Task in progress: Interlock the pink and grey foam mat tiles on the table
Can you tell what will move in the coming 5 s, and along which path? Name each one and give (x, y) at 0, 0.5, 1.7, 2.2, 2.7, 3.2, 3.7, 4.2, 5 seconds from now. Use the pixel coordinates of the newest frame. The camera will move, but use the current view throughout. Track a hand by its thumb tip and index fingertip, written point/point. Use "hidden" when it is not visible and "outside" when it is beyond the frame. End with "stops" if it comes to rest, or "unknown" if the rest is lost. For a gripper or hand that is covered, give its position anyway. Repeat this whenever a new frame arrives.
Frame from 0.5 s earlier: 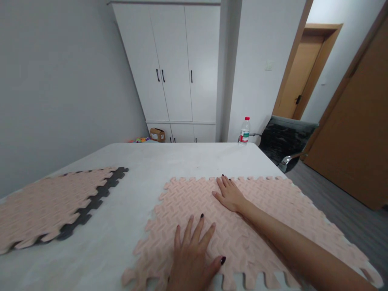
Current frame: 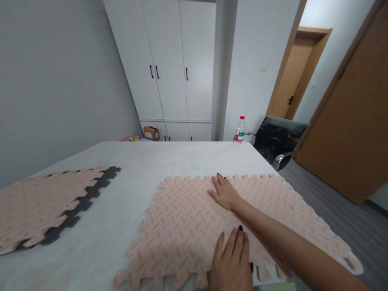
pink foam mat tile: (45, 202) (45, 202) hidden (131, 138) (253, 159) stops
left hand: (257, 263)/(250, 238) (253, 270)/(250, 247) unknown
right hand: (209, 192)/(213, 178) (209, 192)/(213, 178) (212, 190)/(215, 178) (234, 165)/(224, 165) (277, 158)/(274, 160) (276, 169)/(275, 173) (273, 170)/(275, 166) (261, 163)/(264, 157) unknown

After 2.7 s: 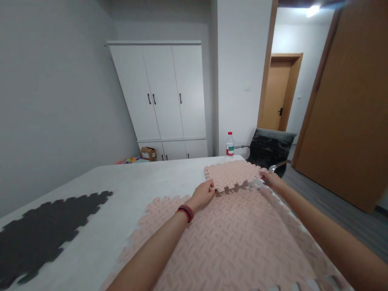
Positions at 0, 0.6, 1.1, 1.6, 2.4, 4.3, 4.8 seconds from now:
dark grey foam mat tile: (45, 228) (45, 228) (45, 228) (45, 228) (45, 228) (85, 200) (190, 174)
left hand: (218, 189)/(215, 188) (221, 189)/(218, 186) (222, 191)/(222, 183) (230, 195)/(232, 190) (240, 190)/(236, 181) (60, 222)/(53, 231) (164, 189)/(163, 190)
right hand: (261, 170)/(259, 173) (263, 181)/(264, 185) (262, 182)/(264, 178) (249, 176)/(252, 170) unknown

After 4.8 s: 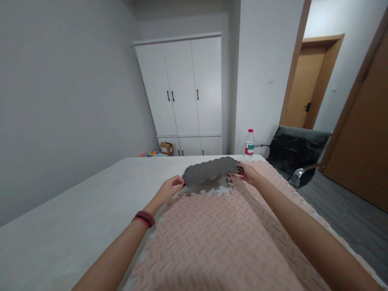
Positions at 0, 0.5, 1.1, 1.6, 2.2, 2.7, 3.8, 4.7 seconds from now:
left hand: (185, 185)/(184, 185) (183, 188)/(180, 190) (184, 190)/(181, 188) (186, 190)/(191, 184) (209, 188)/(206, 178) (210, 191)/(206, 177) stops
right hand: (236, 163)/(233, 166) (227, 188)/(228, 184) (225, 188)/(227, 184) (226, 188)/(225, 179) (225, 189)/(224, 181) (217, 176)/(221, 168) (227, 172)/(226, 167) (217, 167)/(219, 162)

